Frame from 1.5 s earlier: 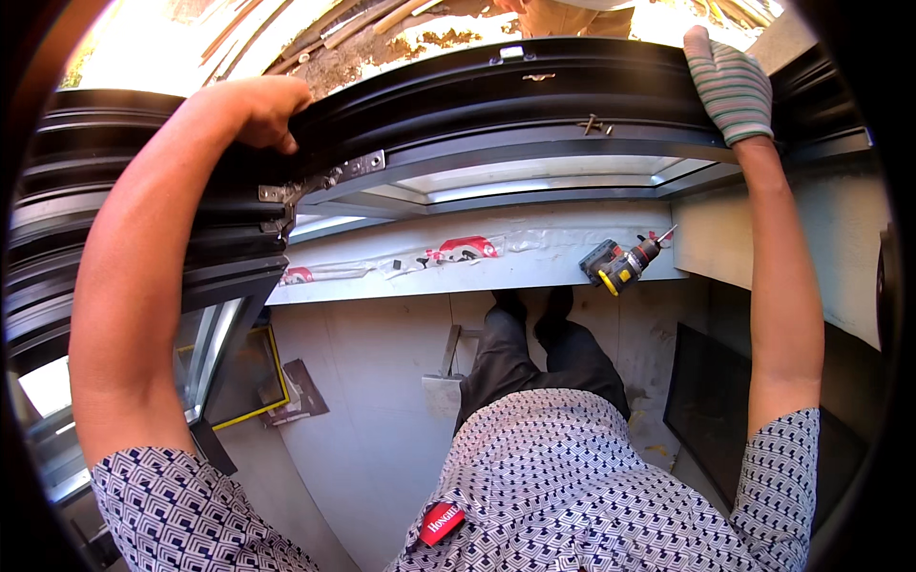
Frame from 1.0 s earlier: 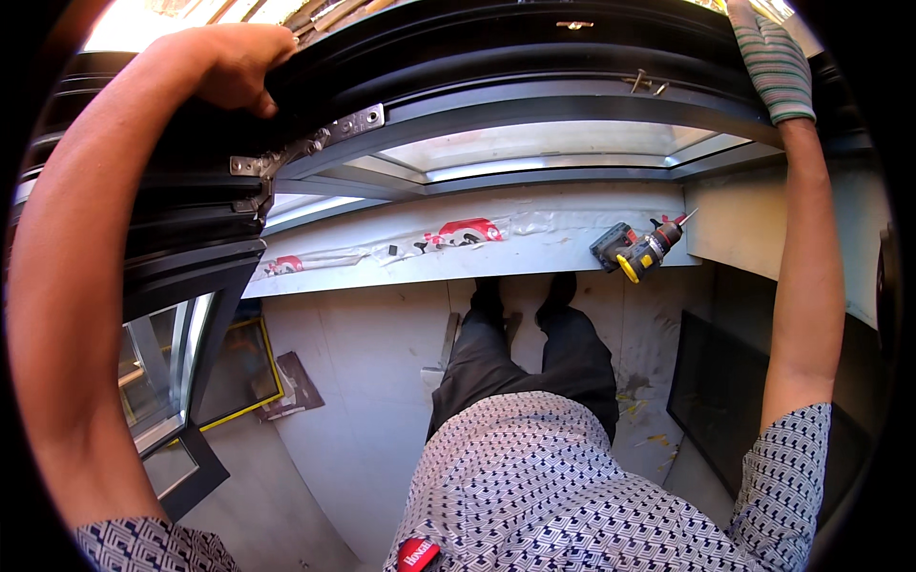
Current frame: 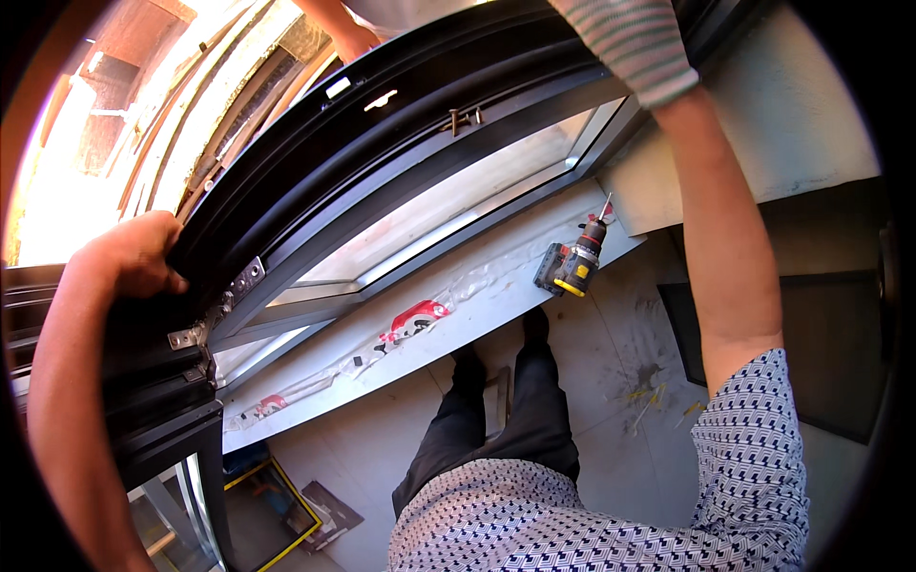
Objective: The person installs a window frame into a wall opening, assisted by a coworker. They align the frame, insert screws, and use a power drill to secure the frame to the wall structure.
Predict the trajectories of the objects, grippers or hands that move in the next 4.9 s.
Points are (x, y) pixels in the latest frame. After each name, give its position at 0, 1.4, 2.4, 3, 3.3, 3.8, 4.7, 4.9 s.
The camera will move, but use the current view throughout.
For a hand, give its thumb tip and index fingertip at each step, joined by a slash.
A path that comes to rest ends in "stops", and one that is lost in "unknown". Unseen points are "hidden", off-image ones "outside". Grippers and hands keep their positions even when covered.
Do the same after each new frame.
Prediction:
cordless drill with yellow trim: (575, 263) (575, 263) (575, 263) (575, 263) (575, 263) (575, 263) (555, 264) (569, 262)
right hand: outside (630, 152)/(620, 158) (587, 180)/(583, 187) (589, 180)/(586, 190) (586, 180)/(584, 191) (586, 182)/(581, 197) (567, 265)/(556, 250) (575, 266)/(568, 250)

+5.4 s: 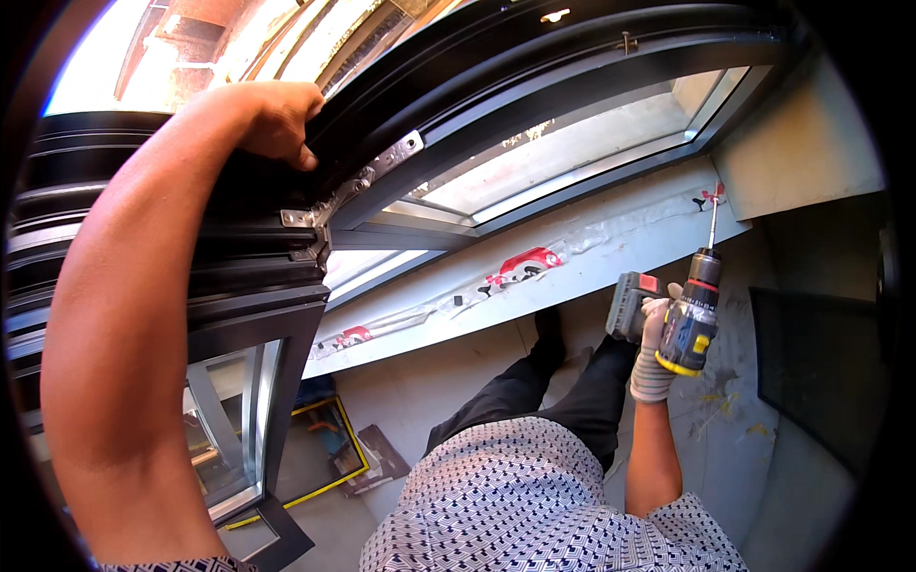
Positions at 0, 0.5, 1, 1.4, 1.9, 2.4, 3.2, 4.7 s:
cordless drill with yellow trim: (681, 317) (569, 356) (477, 322) (478, 317) (478, 313) (496, 306) (442, 298) (422, 295)
brass-colored screw: (717, 189) (511, 132) (377, 147) (367, 150) (366, 151) (379, 142) (356, 141) (354, 145)
left hand: (312, 163)/(314, 135) (315, 155)/(310, 113) (312, 158)/(308, 112) (308, 169)/(310, 144) (307, 169)/(310, 150) (302, 178)/(301, 144) (313, 155)/(317, 121) (314, 166)/(315, 122)
right hand: (653, 306)/(675, 287) (542, 351)/(543, 319) (480, 322)/(454, 292) (457, 345)/(460, 284) (448, 336)/(463, 273) (460, 328)/(477, 268) (438, 322)/(442, 261) (437, 305)/(449, 263)

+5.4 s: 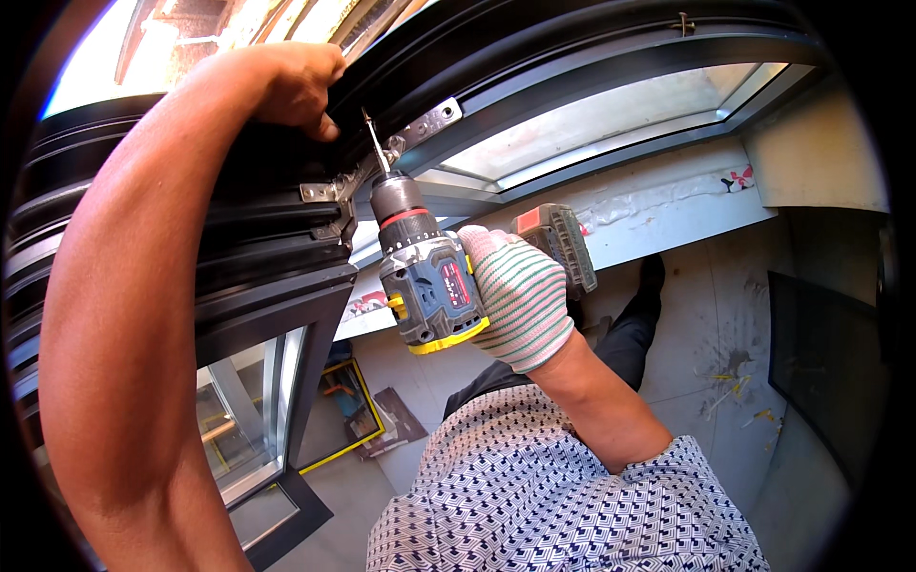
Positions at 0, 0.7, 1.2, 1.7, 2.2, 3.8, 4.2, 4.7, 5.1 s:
right hand: (445, 289)/(462, 239) (449, 288)/(465, 239) (450, 288)/(468, 231) (454, 287)/(469, 233) (453, 286)/(468, 237) (458, 287)/(470, 227) (458, 286)/(472, 221) (456, 284)/(469, 229) (458, 284)/(472, 231)

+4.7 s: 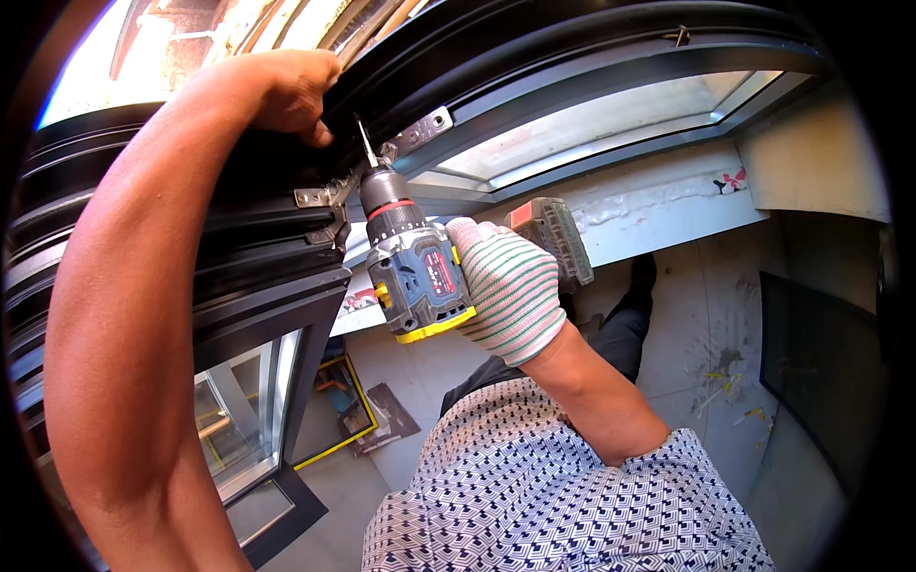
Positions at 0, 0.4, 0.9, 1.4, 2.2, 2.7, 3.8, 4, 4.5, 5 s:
right hand: (440, 283)/(452, 230) (442, 283)/(455, 232) (448, 277)/(456, 235) (445, 274)/(451, 231) (421, 288)/(424, 245) (398, 293)/(403, 253) (439, 278)/(452, 232) (437, 286)/(447, 237) stops

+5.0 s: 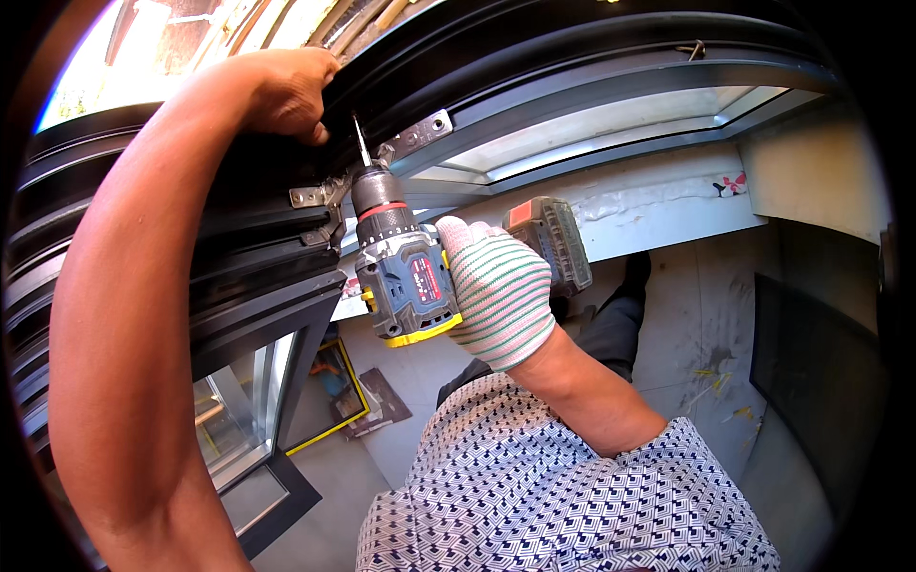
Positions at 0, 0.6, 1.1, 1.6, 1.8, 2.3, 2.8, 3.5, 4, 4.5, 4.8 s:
cordless drill with yellow trim: (409, 263) (464, 291) (508, 284) (512, 281) (509, 283) (495, 275) (460, 263) (431, 256) (403, 254) (420, 249) (398, 271)
left hand: (314, 138)/(319, 104) (319, 137)/(341, 103) (333, 136)/(351, 110) (311, 138)/(325, 105) (334, 137)/(335, 115) (327, 140)/(331, 109) (331, 131)/(336, 97) (329, 127)/(338, 86) (321, 129)/(314, 95) (322, 130)/(328, 97) (308, 133)/(315, 100)
right hand: (429, 282)/(446, 231) (451, 305)/(463, 247) (479, 296)/(473, 242) (486, 294)/(482, 241) (481, 298)/(478, 244) (469, 308)/(466, 249) (456, 304)/(453, 233) (489, 247)/(490, 210) (469, 242)/(473, 214) (412, 257)/(416, 230) (408, 292)/(416, 240)

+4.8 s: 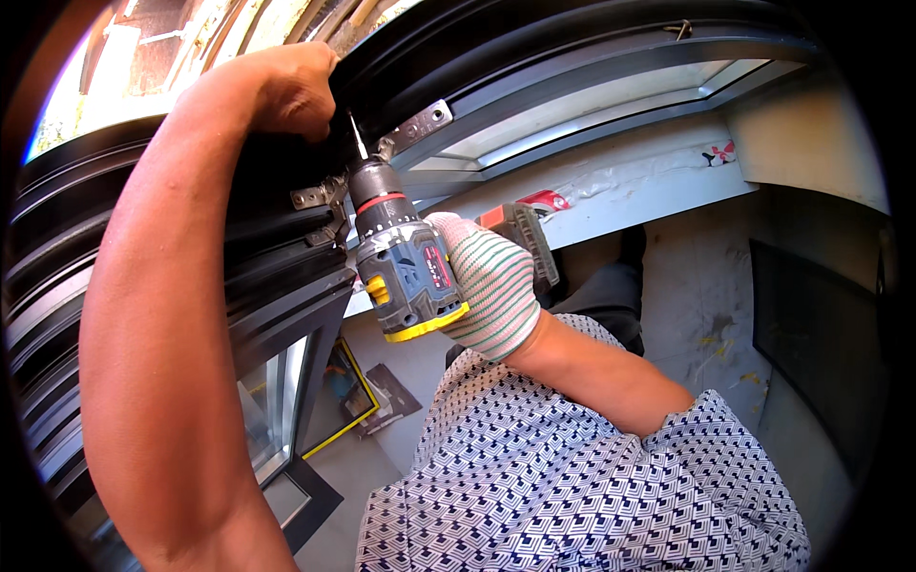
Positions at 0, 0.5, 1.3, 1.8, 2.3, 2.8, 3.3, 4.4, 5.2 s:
cordless drill with yellow trim: (408, 257) (410, 248) (403, 243) (400, 240) (398, 240) (390, 242) (408, 222) (673, 253) (697, 205)
left hand: (310, 130)/(313, 97) (318, 121)/(322, 93) (318, 122)/(324, 93) (313, 123)/(320, 97) (314, 125)/(320, 95) (317, 127)/(320, 95) (318, 133)/(327, 112) (326, 167)/(342, 139) (310, 180)/(331, 151)
right hand: (418, 277)/(423, 226) (435, 264)/(449, 221) (446, 255)/(449, 215) (448, 250)/(449, 214) (446, 251)/(448, 219) (439, 254)/(444, 217) (449, 247)/(450, 204) (694, 243)/(691, 248) (713, 219)/(701, 204)

